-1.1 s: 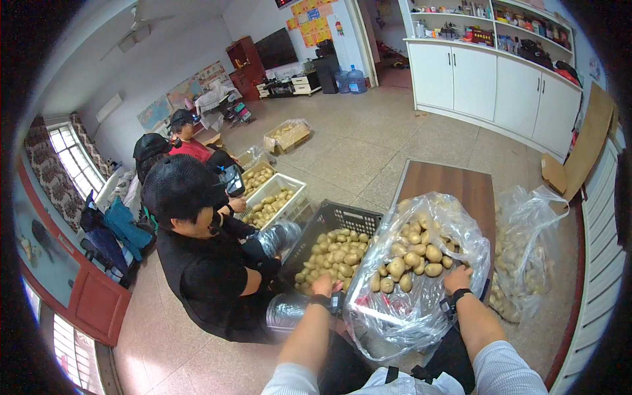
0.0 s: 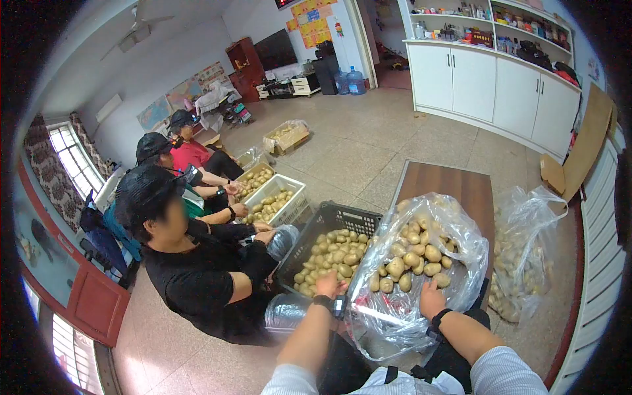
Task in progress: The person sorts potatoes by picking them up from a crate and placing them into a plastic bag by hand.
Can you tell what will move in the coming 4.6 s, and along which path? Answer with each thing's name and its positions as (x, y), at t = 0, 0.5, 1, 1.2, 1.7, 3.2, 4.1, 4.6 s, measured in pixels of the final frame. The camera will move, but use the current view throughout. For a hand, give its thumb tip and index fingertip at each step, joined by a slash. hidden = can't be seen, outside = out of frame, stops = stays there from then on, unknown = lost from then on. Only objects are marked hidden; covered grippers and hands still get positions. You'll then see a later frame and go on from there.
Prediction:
small oval yellow potato: (405, 282) (405, 282) (405, 282) (397, 293) (392, 294) (405, 283) stops
left hand: (334, 270)/(336, 272) (356, 282)/(350, 276) (377, 278)/(378, 278) (388, 283)/(389, 285) (392, 286)/(393, 289) outside/(483, 384) outside outside
right hand: (426, 295)/(429, 288) (421, 294)/(423, 289) (407, 289)/(409, 290) (402, 290)/(405, 295) (400, 294)/(395, 292) (428, 282)/(427, 285) stops

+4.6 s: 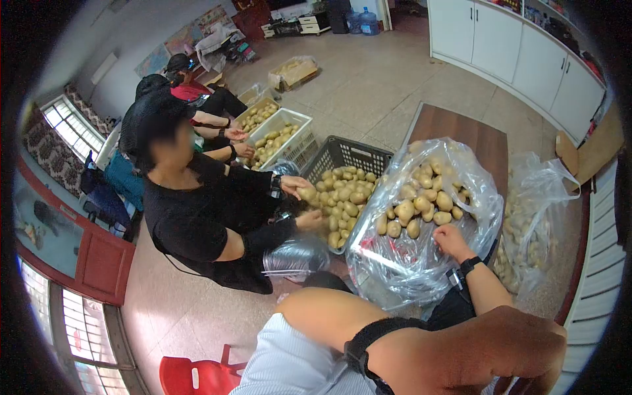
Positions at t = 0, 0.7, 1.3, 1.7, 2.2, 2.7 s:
right hand: (436, 236)/(435, 239) (435, 235)/(436, 235) (434, 238)/(435, 237) (433, 238)/(434, 235) (434, 238)/(436, 235) (439, 236)/(443, 227)

